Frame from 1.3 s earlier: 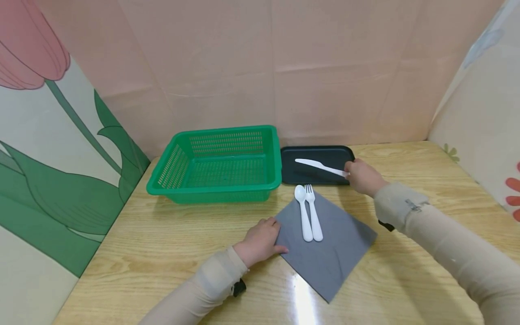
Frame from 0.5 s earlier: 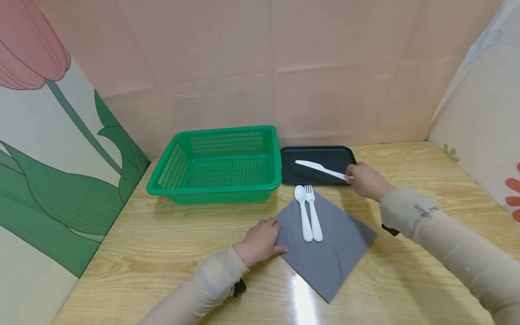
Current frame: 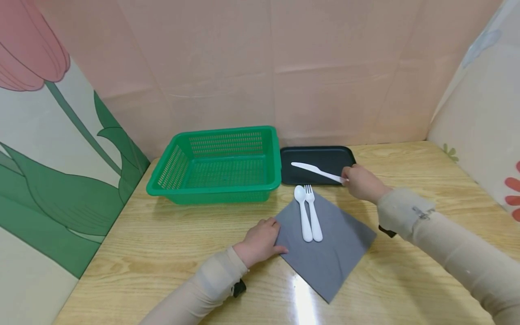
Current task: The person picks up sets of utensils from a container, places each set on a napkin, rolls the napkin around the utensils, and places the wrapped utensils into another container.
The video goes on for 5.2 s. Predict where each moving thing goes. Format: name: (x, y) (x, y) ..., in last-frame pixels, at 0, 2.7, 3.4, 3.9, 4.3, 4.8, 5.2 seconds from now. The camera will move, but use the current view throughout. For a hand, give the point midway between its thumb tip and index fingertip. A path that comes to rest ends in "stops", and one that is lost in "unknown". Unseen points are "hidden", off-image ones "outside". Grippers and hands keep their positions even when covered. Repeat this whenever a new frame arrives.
white plastic knife: (318, 172) (325, 180) (326, 184) (328, 189) (328, 193) (327, 198) (327, 201)
right hand: (353, 182) (354, 201) (354, 204) (354, 210) (351, 214) (350, 218) (349, 221)

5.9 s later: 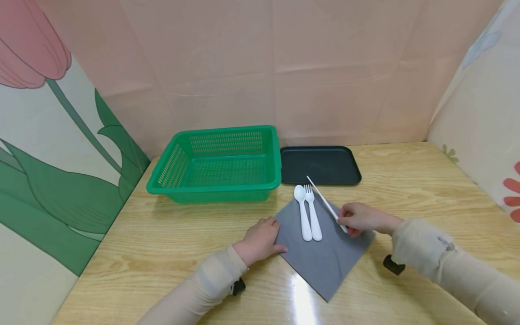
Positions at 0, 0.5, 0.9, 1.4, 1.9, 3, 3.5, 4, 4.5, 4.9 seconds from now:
white plastic knife: (327, 204) (326, 207) (326, 208) (326, 209) (326, 209) (327, 211) (326, 212) stops
right hand: (348, 224) (347, 226) (347, 228) (345, 228) (345, 229) (343, 228) (341, 229) (338, 227) stops

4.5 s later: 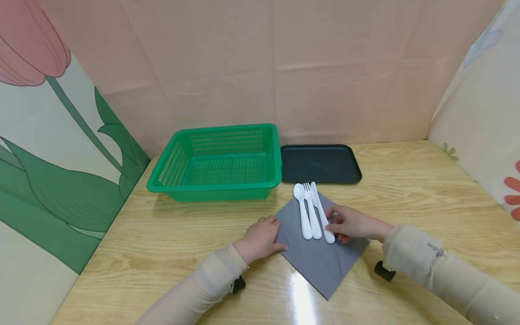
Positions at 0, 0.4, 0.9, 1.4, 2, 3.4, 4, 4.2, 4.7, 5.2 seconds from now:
gray cloth napkin: (322, 241) (322, 241) (322, 241) (322, 241) (322, 241) (322, 241) (320, 240) (319, 238) (318, 235) (316, 229)
left hand: (293, 236) (292, 236) (293, 236) (292, 236) (293, 235) (300, 256) (302, 255) (302, 251) (300, 243) (298, 243)
right hand: (335, 225) (335, 226) (335, 226) (335, 226) (345, 225) (359, 256) (358, 250) (357, 247) (358, 253) (357, 245)

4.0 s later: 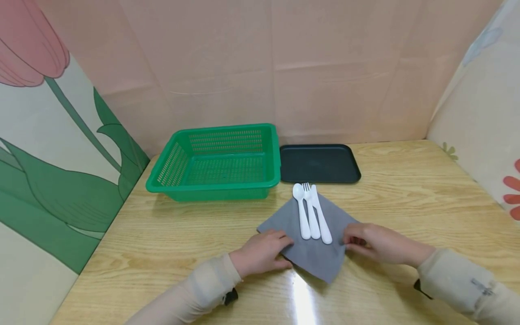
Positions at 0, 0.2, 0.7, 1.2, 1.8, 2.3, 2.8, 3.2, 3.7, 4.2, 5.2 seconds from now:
gray cloth napkin: (319, 240) (319, 237) (317, 235) (315, 229) stops
left hand: (302, 254) (301, 251) (299, 243) (297, 243) (294, 239) (295, 235) (292, 235) (292, 236) (291, 236) (296, 234) (305, 235)
right hand: (357, 250) (356, 247) (357, 253) (356, 245) (352, 239) (351, 235) (350, 235) (350, 235) (349, 236) (347, 233) (338, 234)

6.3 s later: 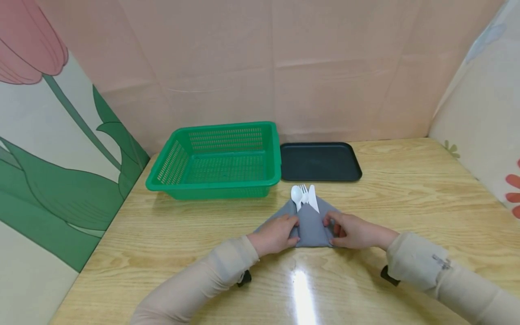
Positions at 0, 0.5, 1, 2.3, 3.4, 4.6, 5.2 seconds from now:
left hand: (308, 234) (309, 232) (309, 232) (321, 235) stops
right hand: (337, 235) (336, 236) (336, 237) (336, 235) (358, 233) (343, 224) (338, 224)

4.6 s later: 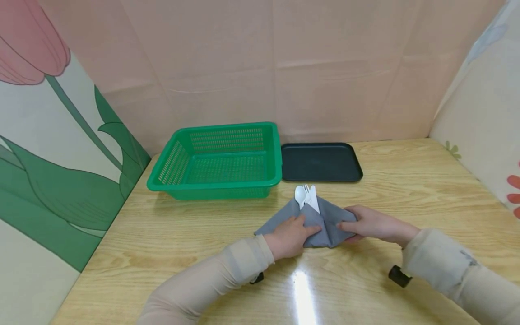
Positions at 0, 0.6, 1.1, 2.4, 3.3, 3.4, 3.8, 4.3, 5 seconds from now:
gray cloth napkin: (314, 223) (313, 222) (312, 222) (310, 221) (307, 224) stops
left hand: (323, 238) (322, 238) (322, 238) (320, 237) (310, 231) (310, 232) (309, 234) (310, 228) (309, 236)
right hand: (344, 224) (339, 224) (337, 225) (330, 232) (327, 243) (327, 243) (323, 242) stops

